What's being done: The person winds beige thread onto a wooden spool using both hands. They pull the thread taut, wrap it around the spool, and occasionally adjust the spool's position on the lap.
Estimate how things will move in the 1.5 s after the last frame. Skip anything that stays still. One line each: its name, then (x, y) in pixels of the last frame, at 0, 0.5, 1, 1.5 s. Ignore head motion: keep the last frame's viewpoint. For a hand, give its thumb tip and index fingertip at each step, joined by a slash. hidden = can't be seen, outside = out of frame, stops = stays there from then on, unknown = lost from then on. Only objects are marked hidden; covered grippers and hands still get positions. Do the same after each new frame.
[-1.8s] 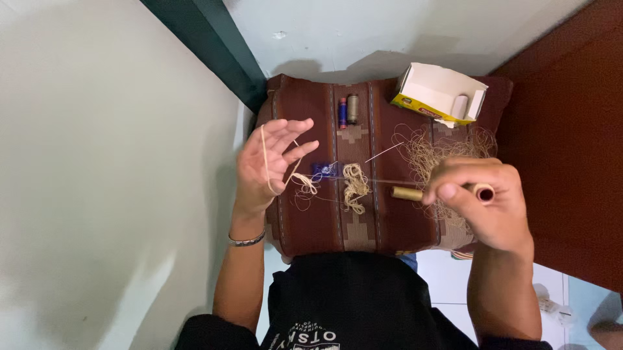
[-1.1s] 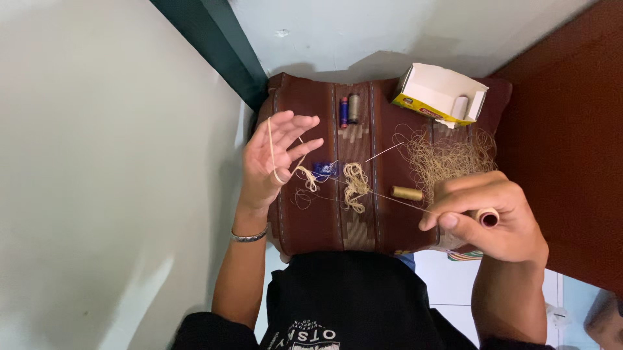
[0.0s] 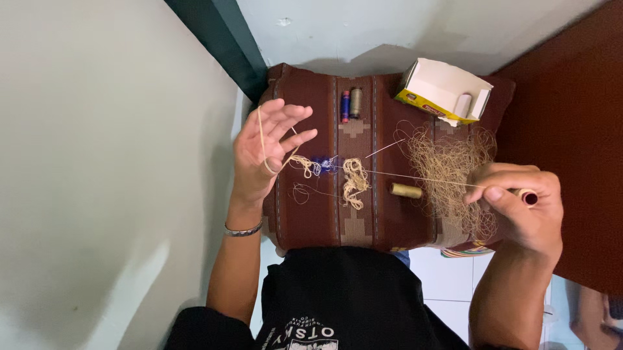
beige thread spool: (526, 197) (553, 186) (580, 178) (608, 169)
right hand: (490, 192)/(474, 199) (522, 177)/(505, 184) (561, 157)/(533, 167) (585, 151)/(555, 163)

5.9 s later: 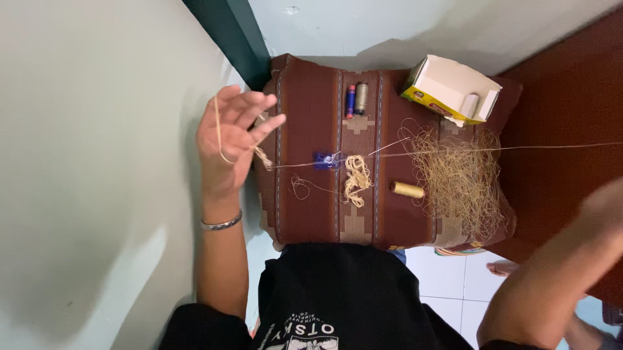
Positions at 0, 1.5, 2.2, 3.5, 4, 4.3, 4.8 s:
beige thread spool: hidden (389, 174) (438, 163) (568, 20) outside (560, 27) (514, 72)
looped skein of beige thread: (229, 141) (236, 146) (225, 145) (223, 183) (250, 189) (251, 193) (257, 208)
left hand: (231, 149)/(238, 87) (242, 163)/(251, 79) (231, 161)/(240, 80) (222, 198)/(236, 130) (258, 201)/(253, 139) (262, 205)/(252, 143) (263, 224)/(257, 152)
right hand: outside (360, 162)/(352, 155) (410, 146)/(402, 141) outside/(513, 6) outside outside outside/(621, 4)

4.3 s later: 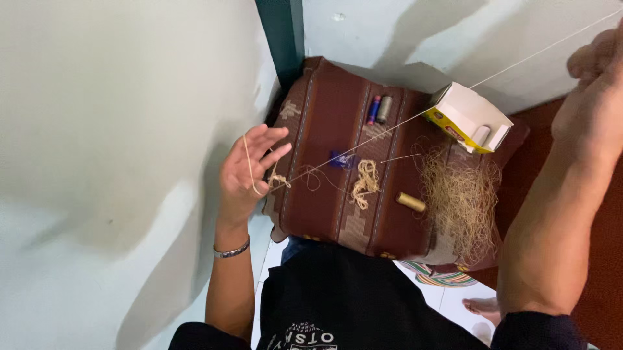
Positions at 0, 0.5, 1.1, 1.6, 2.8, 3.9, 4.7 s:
beige thread spool: (569, 79) (530, 112) (484, 150) (469, 138) (367, 109) (343, 120) (343, 120)
looped skein of beige thread: (256, 172) (259, 186) (302, 194) (286, 207) (222, 198) (224, 166) (233, 168)
left hand: (265, 183)/(266, 126) (263, 201)/(270, 135) (304, 210)/(317, 134) (294, 226)/(296, 137) (229, 213)/(226, 135) (227, 180)/(241, 109) (241, 182)/(235, 113)
right hand: outside/(592, 59) outside/(614, 81) (441, 130)/(440, 109) (405, 102)/(395, 71) (360, 112)/(359, 94) (300, 162)/(290, 141) (303, 129)/(298, 130)

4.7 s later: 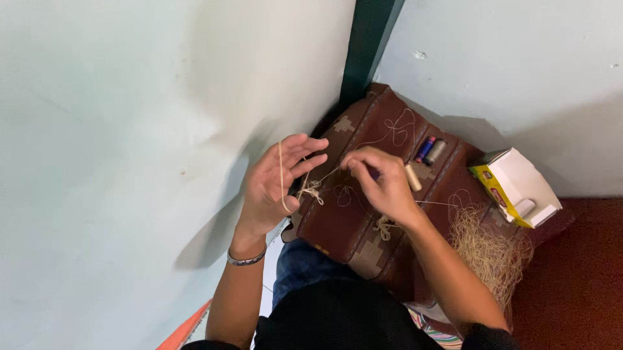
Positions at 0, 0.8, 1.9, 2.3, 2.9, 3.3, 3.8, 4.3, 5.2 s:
looped skein of beige thread: (289, 185) (290, 187) (299, 184) (303, 187) (300, 186) (297, 191) (294, 190) (305, 186) (298, 189)
left hand: (297, 202)/(305, 135) (301, 205)/(305, 142) (318, 203)/(310, 142) (326, 206)/(317, 143) (321, 206)/(314, 146) (315, 211)/(308, 148) (312, 210)/(306, 148) (325, 208)/(318, 143) (320, 210)/(308, 150)
right hand: (353, 163)/(347, 163) (487, 82)/(476, 89) (400, 119)/(399, 98) (332, 197)/(320, 163) (408, 154)/(399, 162) (447, 106)/(439, 113) (462, 96)/(454, 97) (397, 130)/(392, 113) (426, 115)/(413, 130)

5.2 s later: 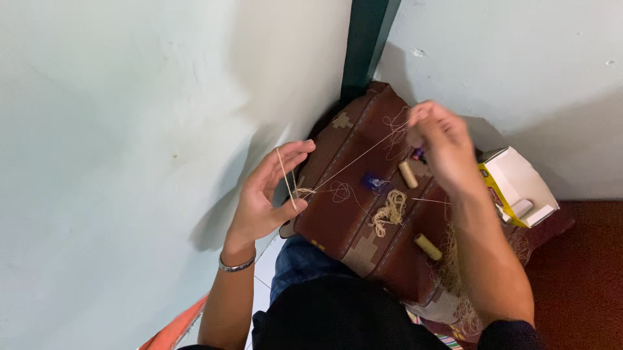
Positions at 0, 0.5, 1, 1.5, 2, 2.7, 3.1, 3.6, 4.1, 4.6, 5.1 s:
looped skein of beige thread: (290, 182) (285, 186) (293, 186) (298, 195) (287, 194) (271, 198) (284, 198) (287, 201) (287, 201) (277, 206) (280, 205)
left hand: (310, 203)/(301, 144) (302, 206)/(296, 144) (312, 209)/(306, 145) (314, 220)/(313, 152) (302, 218)/(298, 154) (280, 219)/(280, 152) (296, 224)/(296, 153) (298, 226)/(301, 158) (299, 225)/(299, 160) (289, 228)/(287, 160) (291, 230)/(291, 161)
right hand: (421, 114)/(407, 129) (477, 77)/(462, 82) (372, 147)/(366, 115) (336, 168)/(321, 164) (429, 116)/(427, 130) (486, 95)/(477, 97) (356, 159)/(348, 129) (349, 167)/(342, 175) (436, 117)/(421, 128) (485, 90)/(471, 95) (430, 113)/(428, 94)

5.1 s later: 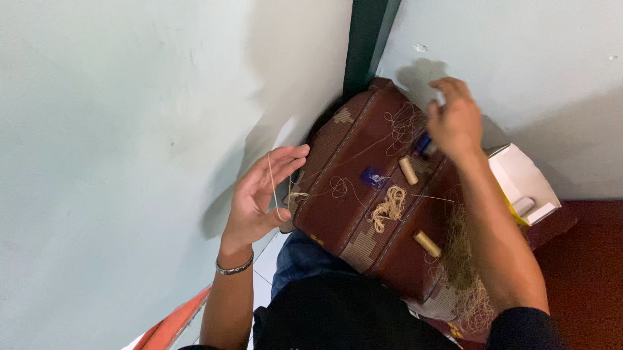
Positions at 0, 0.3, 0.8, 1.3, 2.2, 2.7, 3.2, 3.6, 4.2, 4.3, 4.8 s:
looped skein of beige thread: (279, 191) (290, 191) (286, 189) (285, 193) (286, 191) (288, 192) (272, 197) (270, 199) (281, 194) stops
left hand: (290, 215)/(291, 147) (300, 215)/(303, 152) (298, 214)/(301, 147) (296, 215)/(300, 153) (298, 216)/(297, 146) (299, 217)/(300, 146) (282, 220)/(283, 152) (282, 221)/(280, 155) (290, 217)/(291, 148) stops
right hand: (434, 104)/(432, 84) (347, 168)/(332, 137) (343, 167)/(337, 171) (433, 90)/(418, 97) (385, 112)/(374, 93) (327, 191)/(314, 193) (413, 112)/(404, 127) (477, 73)/(467, 84) (378, 138)/(371, 120) (350, 166)/(339, 141) (343, 186)/(338, 189)

